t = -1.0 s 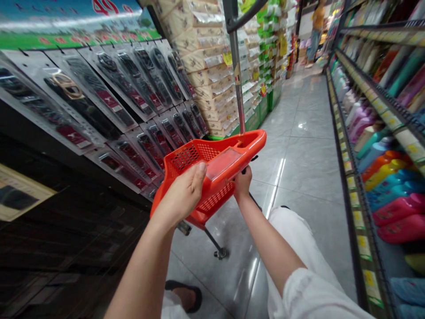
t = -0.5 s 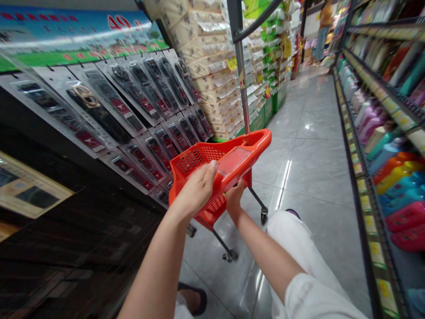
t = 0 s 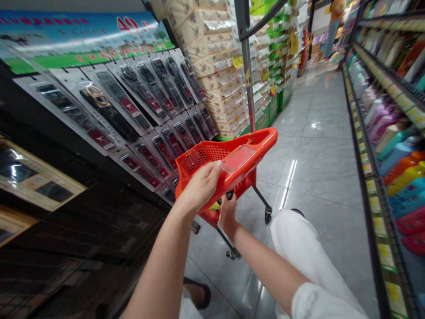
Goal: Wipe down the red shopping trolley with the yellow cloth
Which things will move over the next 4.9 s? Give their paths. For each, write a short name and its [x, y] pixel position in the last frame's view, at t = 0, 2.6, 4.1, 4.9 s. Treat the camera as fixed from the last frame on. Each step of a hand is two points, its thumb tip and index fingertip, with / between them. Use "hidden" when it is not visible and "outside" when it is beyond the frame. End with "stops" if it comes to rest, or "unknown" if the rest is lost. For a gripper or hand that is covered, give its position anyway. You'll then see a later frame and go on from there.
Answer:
red shopping trolley: [219, 177] [202, 187] [201, 192] [203, 193]
yellow and grey cloth: [219, 203] hidden [244, 156] [235, 192]
left hand: [224, 160]/[229, 171] [178, 183]/[204, 188] [195, 181]/[224, 186] [181, 179]/[210, 166]

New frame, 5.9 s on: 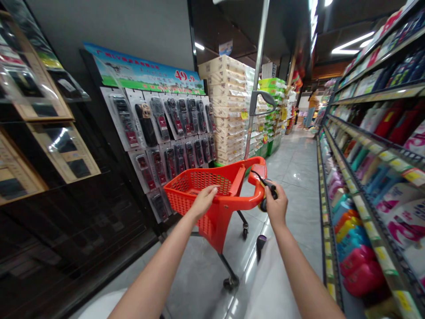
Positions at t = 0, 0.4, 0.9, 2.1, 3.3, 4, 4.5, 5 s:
red shopping trolley: [209, 197] [208, 198] [211, 201] [209, 209] [190, 221] [186, 229] [195, 234] [195, 233]
yellow and grey cloth: [270, 188] [269, 182] [288, 189] [265, 185] [242, 192] [232, 177] [224, 182] [216, 181]
left hand: [219, 187]/[224, 188] [217, 195]/[219, 198] [235, 198]/[233, 192] [225, 220]/[215, 225] [216, 227]/[209, 234] [222, 230]/[227, 224] [225, 220]/[226, 219] [164, 202]/[144, 198]
right hand: [266, 191]/[263, 184] [266, 186]/[262, 182] [269, 189]/[264, 181] [261, 179]/[262, 178] [245, 186]/[247, 182] [232, 184]/[230, 173] [229, 188]/[222, 177] [224, 185]/[214, 176]

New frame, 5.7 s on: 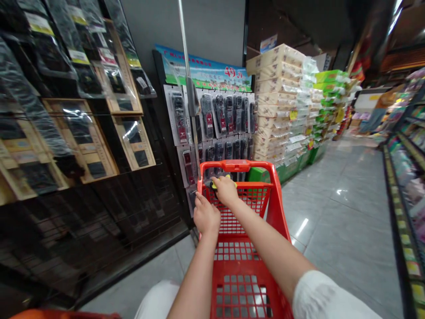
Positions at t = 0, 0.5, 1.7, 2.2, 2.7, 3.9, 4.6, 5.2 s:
yellow and grey cloth: [220, 183] [251, 185] [239, 184] [263, 184] [256, 179] [199, 184] [229, 185] [216, 185]
right hand: [218, 188]/[213, 180] [255, 190]/[246, 179] [242, 187]/[237, 181] [263, 186]/[262, 183] [262, 186]/[256, 176] [200, 193]/[195, 187] [237, 192]/[229, 181] [217, 193]/[214, 183]

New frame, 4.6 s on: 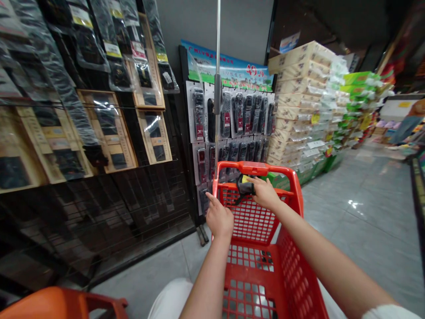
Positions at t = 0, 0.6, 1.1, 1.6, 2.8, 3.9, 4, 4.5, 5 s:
red shopping trolley: [256, 246] [251, 246] [252, 244] [255, 243] [250, 234] stops
yellow and grey cloth: [245, 186] [232, 185] [234, 180] [278, 170] [262, 164] [224, 172] [236, 154] [221, 162] [255, 166]
right hand: [254, 195]/[245, 182] [232, 193]/[229, 183] [227, 196]/[226, 180] [287, 175]/[274, 167] [260, 162]/[260, 161] [228, 172]/[221, 170] [238, 161]/[233, 158] [222, 168]/[215, 160] [261, 173]/[250, 169]

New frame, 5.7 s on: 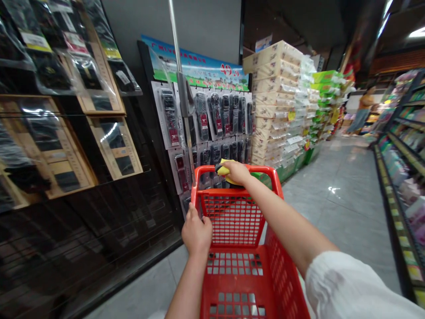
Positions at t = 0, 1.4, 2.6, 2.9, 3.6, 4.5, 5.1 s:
yellow and grey cloth: [224, 170] [268, 190] [263, 166] [255, 162] [219, 165] [208, 171] [191, 88]
right hand: [227, 175]/[220, 166] [276, 197]/[278, 195] [265, 172]/[262, 159] [256, 164]/[257, 164] [212, 167]/[212, 165] [205, 170]/[209, 163] [190, 96]/[190, 69]

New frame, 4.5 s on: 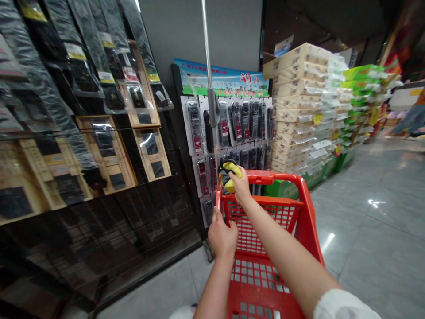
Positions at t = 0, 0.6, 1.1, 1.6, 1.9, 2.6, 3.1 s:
red shopping trolley: [260, 257] [255, 246] [256, 246] [259, 249] [261, 253] [263, 265] [264, 270]
yellow and grey cloth: [230, 175] [217, 99] [209, 105] [214, 148] [218, 182] [222, 200] [220, 244]
left hand: [227, 222]/[215, 207] [227, 224]/[216, 208] [227, 224]/[215, 209] [227, 224]/[218, 207] [226, 223]/[217, 207] [199, 217]/[215, 209] [193, 217]/[216, 210]
right hand: [227, 174]/[230, 167] [217, 107]/[218, 83] [211, 113]/[207, 95] [217, 156]/[210, 140] [224, 187]/[213, 177] [229, 209]/[217, 195] [227, 248]/[213, 234]

